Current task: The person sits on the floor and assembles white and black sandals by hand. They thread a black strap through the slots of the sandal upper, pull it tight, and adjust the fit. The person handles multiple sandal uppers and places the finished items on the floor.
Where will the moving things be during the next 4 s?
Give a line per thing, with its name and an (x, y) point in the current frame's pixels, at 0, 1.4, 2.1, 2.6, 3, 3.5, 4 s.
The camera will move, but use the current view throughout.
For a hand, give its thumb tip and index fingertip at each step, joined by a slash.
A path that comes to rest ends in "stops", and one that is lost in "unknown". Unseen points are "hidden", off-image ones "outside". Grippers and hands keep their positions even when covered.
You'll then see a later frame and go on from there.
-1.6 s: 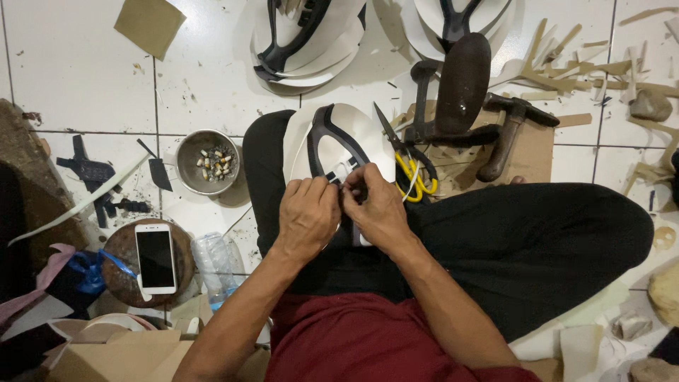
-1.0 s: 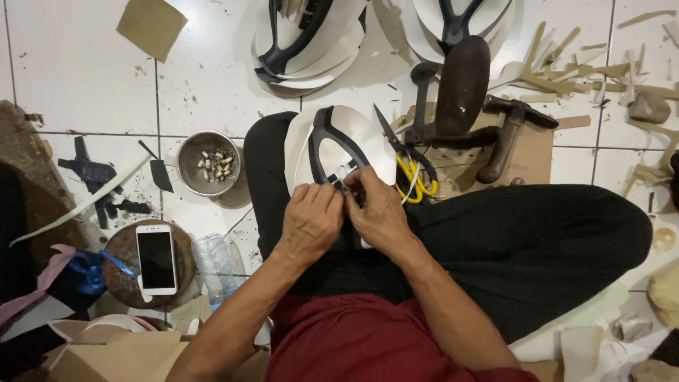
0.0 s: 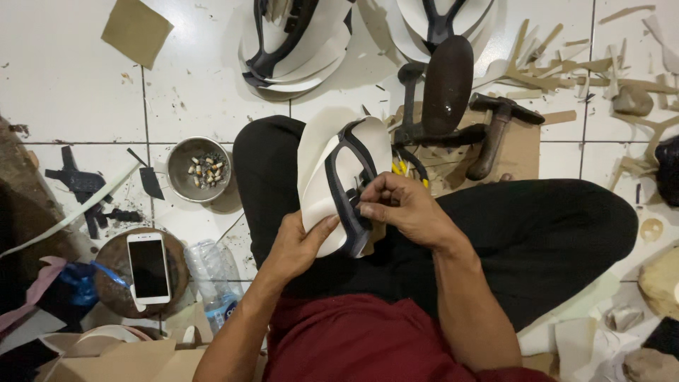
white and black shoe upper: (342, 180) (337, 184) (339, 185) (347, 191) (336, 186) (314, 173) (354, 211)
left hand: (335, 219)/(339, 218) (331, 229)/(333, 231) (329, 230)/(331, 218) (338, 233)/(343, 220) (326, 222)/(327, 224) (259, 188)/(272, 168) (272, 236)/(279, 201)
right hand: (362, 209)/(363, 196) (357, 224)/(357, 219) (357, 220)/(357, 215) (359, 219)/(355, 213) (358, 207)/(353, 202) (390, 220)/(388, 177) (458, 225)/(439, 191)

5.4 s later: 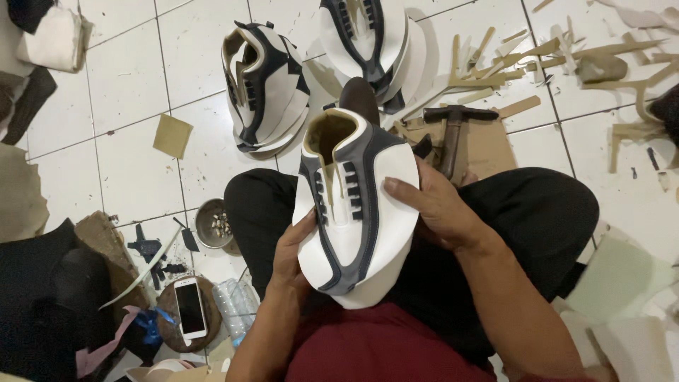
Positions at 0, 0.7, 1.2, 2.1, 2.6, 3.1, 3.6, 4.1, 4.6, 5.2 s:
white and black shoe upper: (350, 207) (366, 195) (357, 187) (382, 179) (505, 106) outside (346, 29) outside (438, 22) (420, 30)
nested stack of white and black shoe uppers: (366, 37) (366, 37) (366, 37) (366, 37) (366, 37) (366, 37) (366, 37) (455, 38) (468, 81) (468, 81)
left hand: (319, 210)/(330, 202) (323, 195)/(341, 183) (320, 193)/(334, 182) (362, 189)/(375, 192) (356, 207)/(378, 209) (369, 207)/(380, 209) (376, 206)/(386, 208) (375, 203)/(384, 204) (375, 203)/(386, 204) (375, 204)/(379, 205)
right hand: (383, 181)/(377, 160) (399, 157)/(390, 150) (396, 154)/(389, 140) (397, 171)/(410, 144) (536, 87)/(538, 79) outside (337, 29)/(355, 10) outside outside outside

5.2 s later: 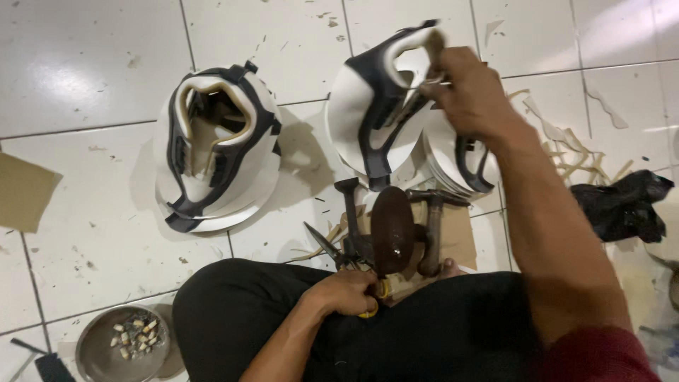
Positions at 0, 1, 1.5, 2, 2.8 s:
white and black shoe upper: (382, 104) (521, 144) (490, 119) (482, 134) (482, 134)
white and black shoe upper: hidden (374, 125) (374, 125) (374, 125) (498, 76)
yellow-handled scissors: (348, 265) (361, 273) (357, 268) (351, 263) (351, 277)
right hand: (420, 88)/(427, 82) (587, 147)/(576, 150) (533, 111)/(529, 97) (469, 87)/(457, 72) (596, 38)/(635, 1)

